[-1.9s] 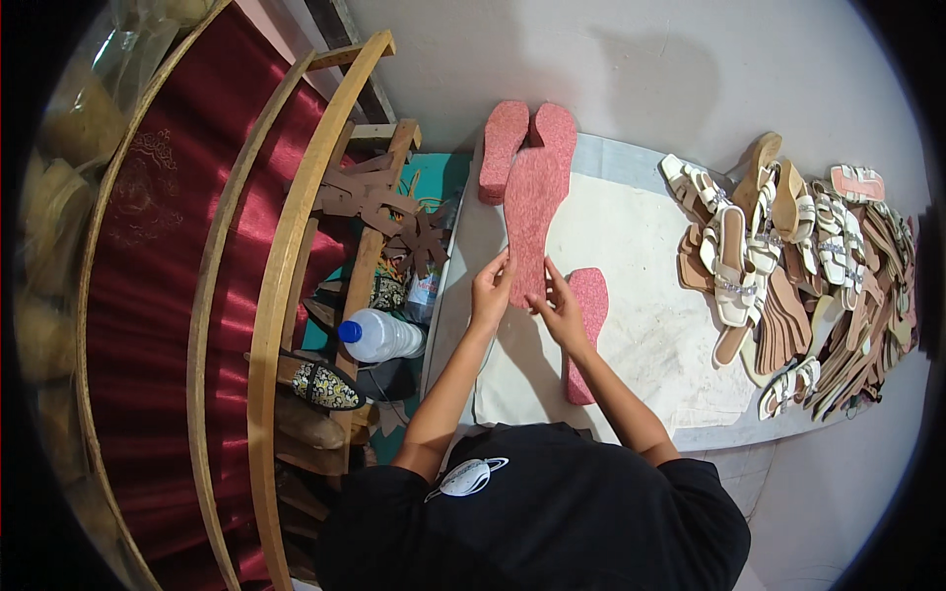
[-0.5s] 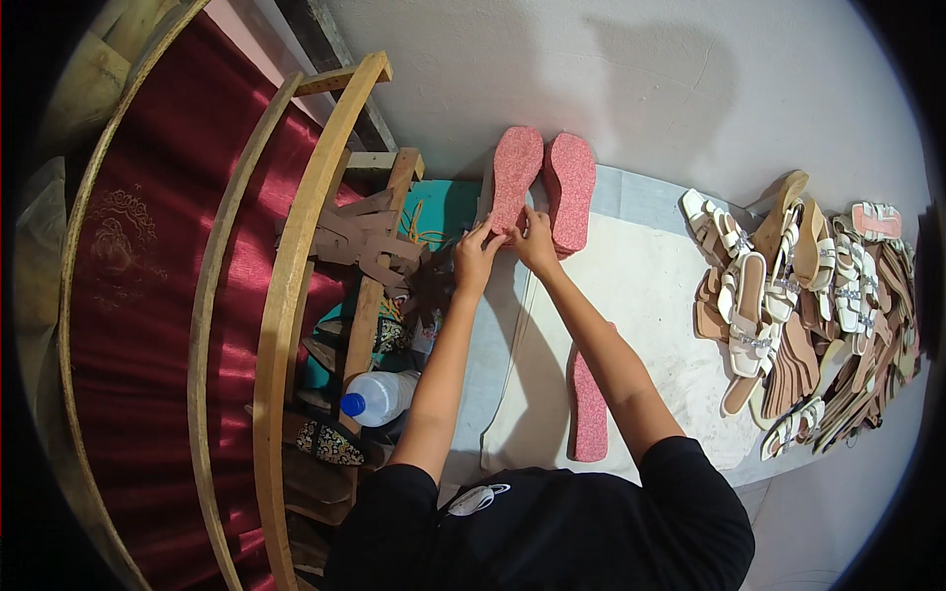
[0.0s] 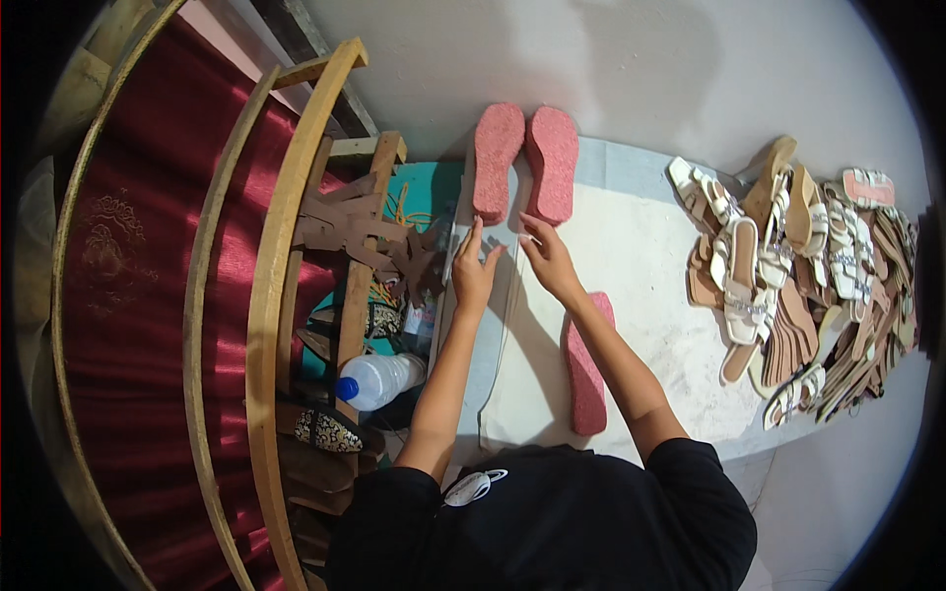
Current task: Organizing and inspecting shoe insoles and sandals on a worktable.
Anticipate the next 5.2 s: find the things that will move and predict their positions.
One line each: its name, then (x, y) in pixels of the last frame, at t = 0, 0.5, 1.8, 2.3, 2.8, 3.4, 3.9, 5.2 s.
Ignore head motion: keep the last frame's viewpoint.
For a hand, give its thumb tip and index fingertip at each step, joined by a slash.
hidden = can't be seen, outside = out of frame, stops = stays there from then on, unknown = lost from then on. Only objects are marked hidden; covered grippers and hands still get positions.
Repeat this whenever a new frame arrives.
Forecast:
pink speckled insole: (587, 369) (587, 369) (594, 370) (575, 352) (568, 353) (564, 373) (520, 321) (494, 146)
left hand: (501, 248)/(480, 219) (561, 370)/(557, 340) (572, 373)/(566, 344) (554, 362)/(550, 332) (547, 366)/(540, 333) (540, 381)/(539, 348) (506, 347)/(498, 316) (476, 180)/(475, 165)
right hand: (523, 241)/(523, 217) (606, 371)/(617, 351) (566, 405)/(605, 368) (599, 408)/(612, 371) (574, 417)/(568, 375) (577, 348)/(557, 314) (567, 301)/(572, 266) (492, 211)/(504, 170)

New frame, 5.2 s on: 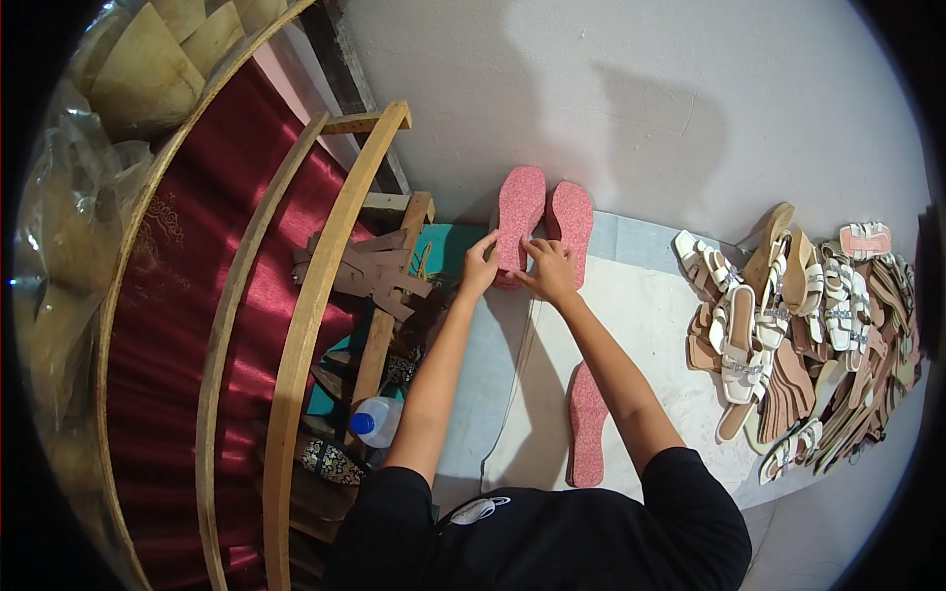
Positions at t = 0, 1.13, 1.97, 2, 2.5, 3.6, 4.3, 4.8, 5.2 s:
pink speckled insole: (588, 424) (588, 424) (588, 424) (588, 424) (588, 424) (588, 416) (595, 413) (584, 421) (578, 451)
left hand: (498, 247)/(498, 233) (498, 261)/(501, 240) (503, 276)/(497, 257) (507, 283)/(500, 263) (558, 408)/(562, 383) (555, 428)/(559, 396) (570, 414)/(567, 405) (562, 409)/(564, 418) (560, 432)/(563, 431)
right hand: (511, 277)/(524, 240) (514, 282)/(523, 252) (529, 301)/(543, 268) (536, 306)/(551, 274) (581, 415)/(607, 387) (570, 438)/(600, 405) (566, 449)/(606, 410) (570, 492)/(560, 468) (591, 433)/(585, 400)

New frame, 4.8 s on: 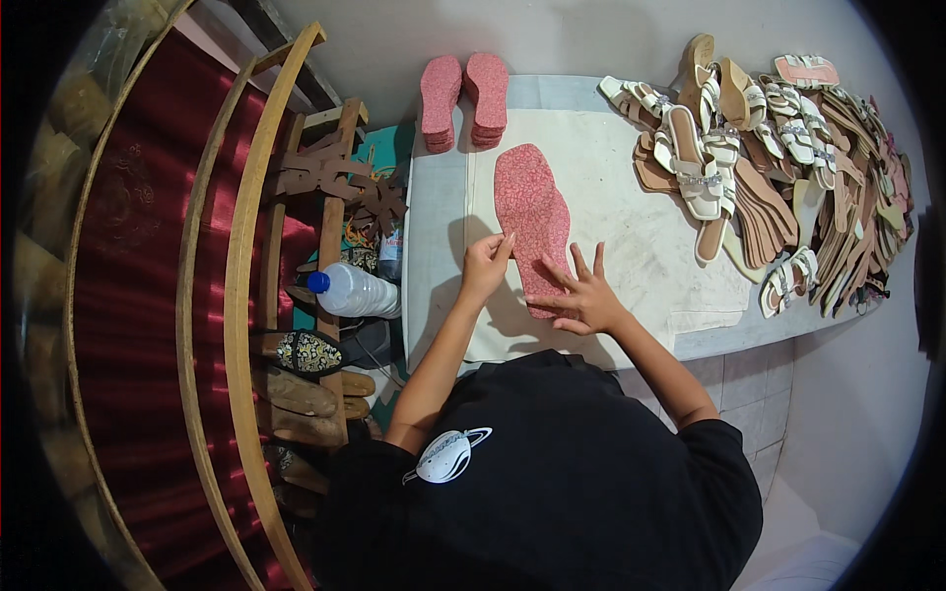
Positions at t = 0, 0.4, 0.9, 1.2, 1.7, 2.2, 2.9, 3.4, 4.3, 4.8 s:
pink speckled insole: (531, 229) (537, 266) (517, 246) (479, 216) (463, 146) (438, 92) stops
left hand: (513, 236)/(520, 247) (519, 261)/(524, 264) (498, 248)/(502, 252) (464, 227)/(471, 231) (457, 191)/(454, 181) (442, 139)/(437, 128) (428, 128)/(425, 119) (429, 128)/(426, 122) (431, 128)/(427, 121) (441, 145)/(432, 122)
right hand: (548, 326)/(529, 299) (550, 255)/(535, 222) (548, 192)/(558, 159) (513, 251)/(514, 222) (486, 194)/(484, 178) (455, 127)/(462, 111) (447, 126)/(454, 109) (447, 127)/(454, 111) (446, 128)/(455, 114) (480, 143)/(482, 120)

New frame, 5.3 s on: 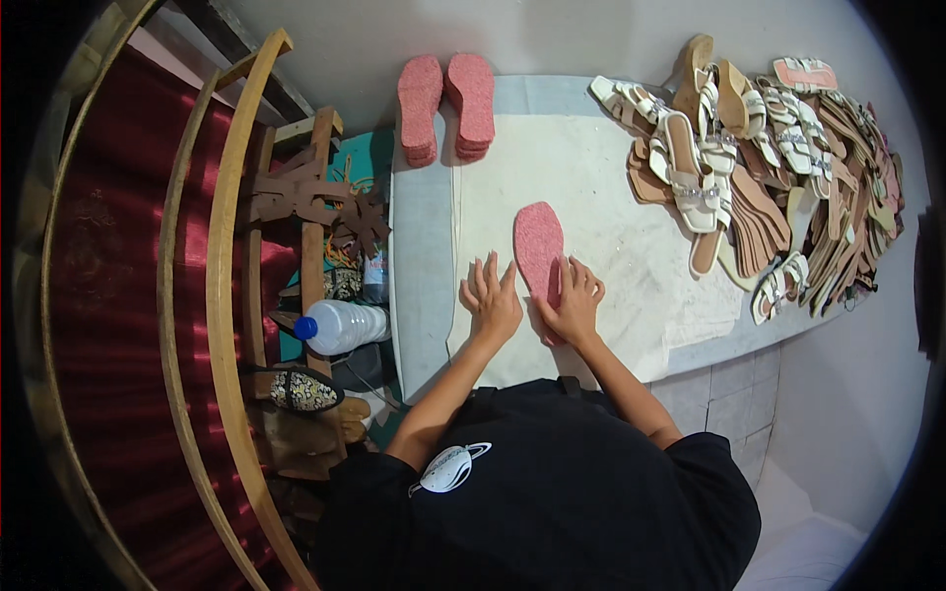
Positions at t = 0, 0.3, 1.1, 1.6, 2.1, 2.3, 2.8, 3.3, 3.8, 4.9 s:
pink speckled insole: (541, 267) (541, 267) (542, 263) (549, 264) (539, 258) (526, 265) (526, 289) (513, 296) (449, 219) (416, 94)
left hand: (512, 292)/(512, 265) (511, 293)/(517, 266) (518, 303)/(532, 279) (512, 302)/(526, 283) (518, 277)/(518, 264) (503, 272)/(499, 258) (503, 289)/(501, 278) (491, 306)/(486, 290) (437, 236)/(429, 223) (415, 174)/(400, 141)
right hand: (539, 297)/(563, 261) (536, 302)/(556, 268) (539, 288)/(552, 264) (544, 288)/(556, 263) (525, 304)/(545, 262) (524, 340)/(522, 298) (540, 325)/(517, 297) (521, 268)/(497, 245) (477, 273)/(487, 233) (409, 154)/(437, 110)

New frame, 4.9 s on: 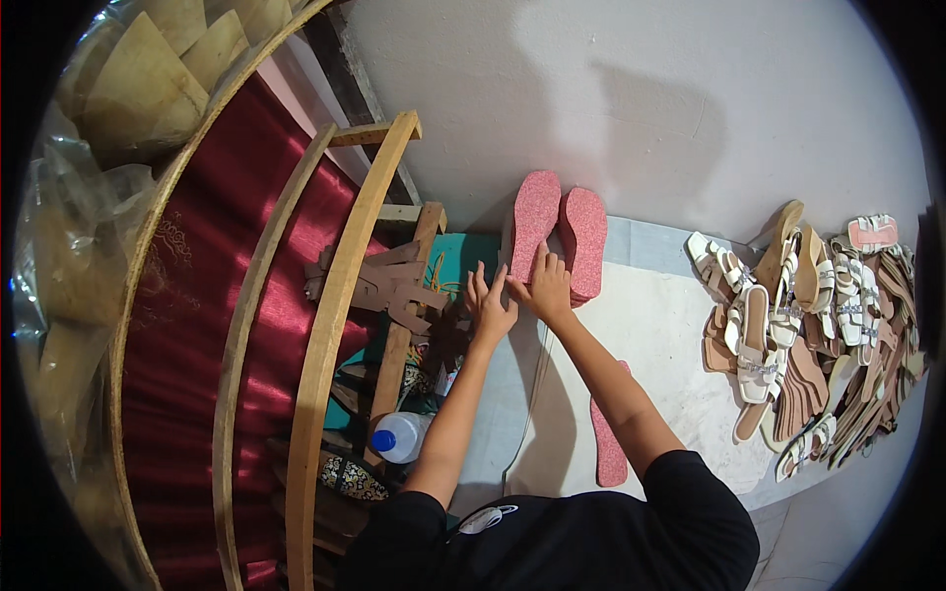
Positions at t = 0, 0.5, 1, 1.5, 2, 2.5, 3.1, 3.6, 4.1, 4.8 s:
pink speckled insole: (609, 428) (609, 428) (609, 428) (609, 428) (609, 428) (611, 421) (602, 407) (599, 413) (602, 453) (563, 374)
left hand: (510, 301)/(504, 265) (511, 299)/(509, 270) (508, 302)/(508, 271) (530, 342)/(518, 304) (589, 439)/(588, 404) (592, 433)/(585, 410) (584, 422)/(577, 410) (578, 428)/(574, 417) (581, 459)/(576, 444) (540, 386)/(537, 368)
right hand: (510, 282)/(546, 244) (510, 281)/(546, 250) (510, 283)/(543, 250) (538, 325)/(555, 290) (597, 455)/(625, 426) (587, 458)/(620, 423) (586, 498)/(582, 473) (613, 449)/(622, 418) (619, 391)/(615, 362) (569, 417)/(571, 392)

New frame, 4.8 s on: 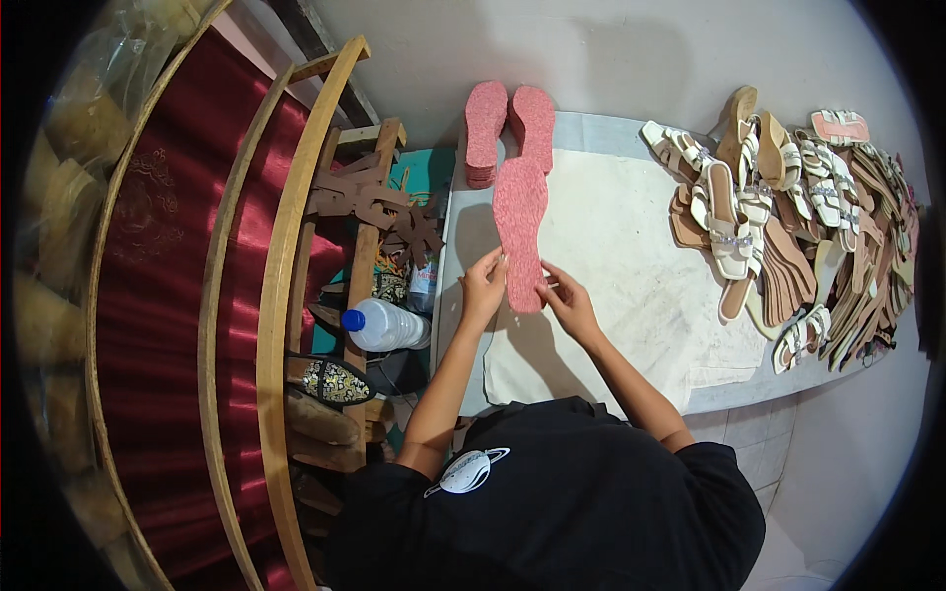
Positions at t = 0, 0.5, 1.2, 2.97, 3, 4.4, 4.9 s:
pink speckled insole: (520, 233) (488, 132) stops
tan insole: hidden hidden hidden (808, 269) (808, 269) (817, 264) (809, 294)
left hand: (507, 262)/(503, 247) (500, 201)/(475, 165) (487, 180)/(470, 152) (707, 336)/(719, 303) (715, 336)/(727, 302) (777, 286)/(787, 253) (770, 277)/(766, 278)
right hand: (539, 289)/(538, 266) (505, 172)/(506, 156) (490, 159)/(498, 146) (714, 339)/(729, 321) (724, 341)/(739, 323) (783, 278)/(792, 258) (772, 332)/(794, 302)

